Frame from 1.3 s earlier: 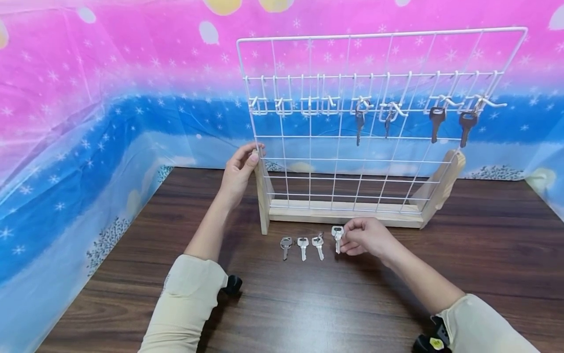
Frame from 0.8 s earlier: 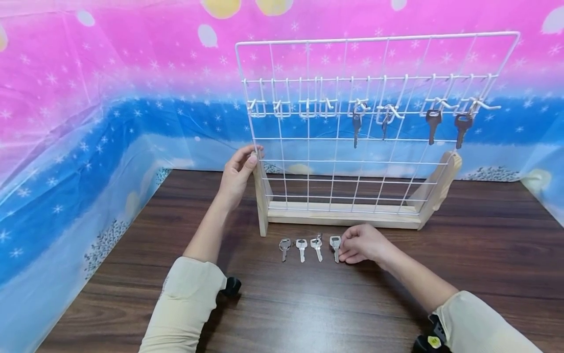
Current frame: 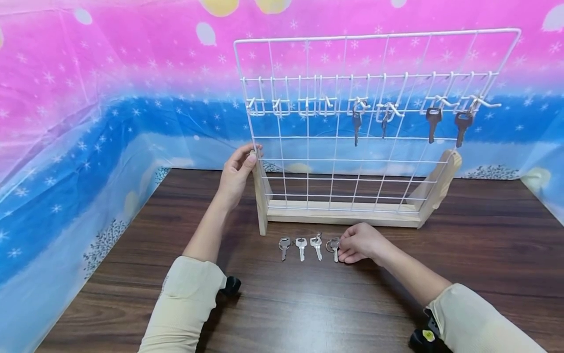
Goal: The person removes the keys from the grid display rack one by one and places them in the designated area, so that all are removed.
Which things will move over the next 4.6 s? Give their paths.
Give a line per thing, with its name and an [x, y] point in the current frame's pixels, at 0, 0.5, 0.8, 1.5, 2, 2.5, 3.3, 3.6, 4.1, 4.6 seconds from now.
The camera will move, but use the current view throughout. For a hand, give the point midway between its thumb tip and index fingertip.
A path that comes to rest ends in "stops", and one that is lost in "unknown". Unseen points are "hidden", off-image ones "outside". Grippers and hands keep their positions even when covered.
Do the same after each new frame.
silver key: [357, 126] [357, 126] [357, 126] [357, 126] [357, 126] [357, 126] [359, 126] [359, 127] [362, 128] [370, 130]
right hand: [331, 243] [332, 243] [333, 243] [345, 205] [358, 161] [356, 132] [355, 131] [354, 133] [359, 133] [364, 135]

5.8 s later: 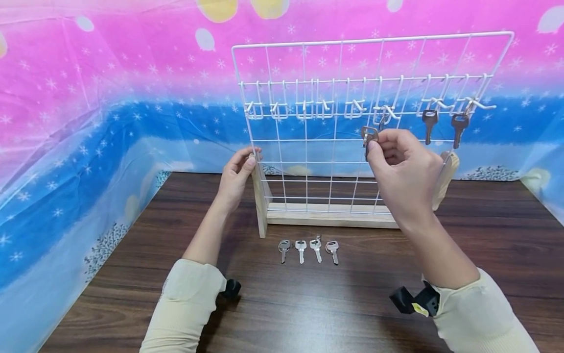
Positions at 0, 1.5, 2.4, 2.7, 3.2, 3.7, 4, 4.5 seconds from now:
silver key: [369, 139] [364, 193] [359, 231] [359, 244] [351, 249] stops
right hand: [365, 142] [359, 193] [354, 228] [356, 239] [347, 244] stops

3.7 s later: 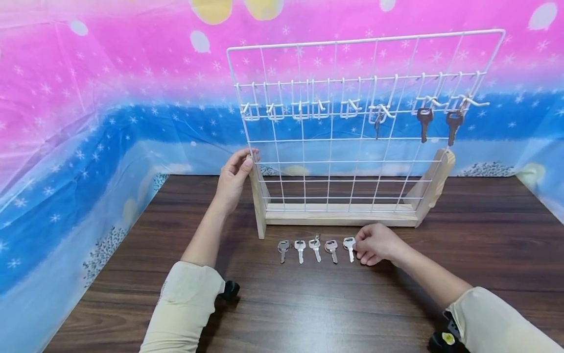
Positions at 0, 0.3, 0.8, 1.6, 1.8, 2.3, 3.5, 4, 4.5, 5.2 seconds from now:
silver key: [377, 126] [377, 126] [377, 126] [377, 126] [377, 126] [377, 126] [385, 134] [390, 134] [398, 130] [403, 137]
right hand: [345, 243] [345, 244] [346, 243] [375, 156] [374, 139] [369, 125] [382, 132] [387, 132] [396, 128] [399, 137]

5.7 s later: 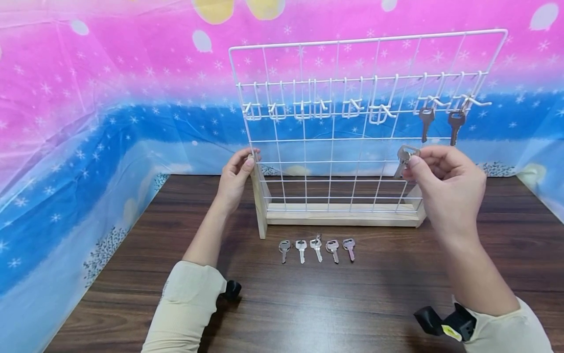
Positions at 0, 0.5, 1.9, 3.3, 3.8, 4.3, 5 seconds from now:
silver key: [405, 159] [390, 186] [369, 243] stops
right hand: [399, 158] [384, 184] [362, 236] [358, 241] [359, 240] [361, 228] [420, 155]

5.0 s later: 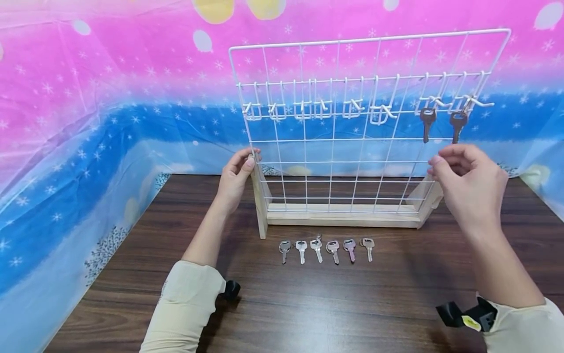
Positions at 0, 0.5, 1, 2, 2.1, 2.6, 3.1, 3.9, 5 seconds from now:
silver key: [427, 123] [427, 123] [429, 118] [435, 125] [438, 123] [451, 120] [477, 117] [481, 143] [407, 203]
right hand: [421, 156] [420, 129] [416, 121] [425, 126] [427, 126] [439, 122] [464, 119] [468, 146] [397, 199]

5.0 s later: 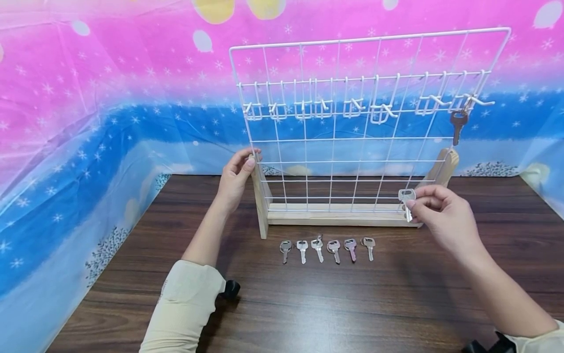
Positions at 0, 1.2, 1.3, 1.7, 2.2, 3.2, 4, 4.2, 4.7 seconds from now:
silver key: [407, 202] [390, 241] [390, 242] [385, 245] stops
right hand: [398, 198] [381, 236] [380, 238] [375, 241] [376, 243] [377, 244] [414, 194] [432, 174] [452, 135]

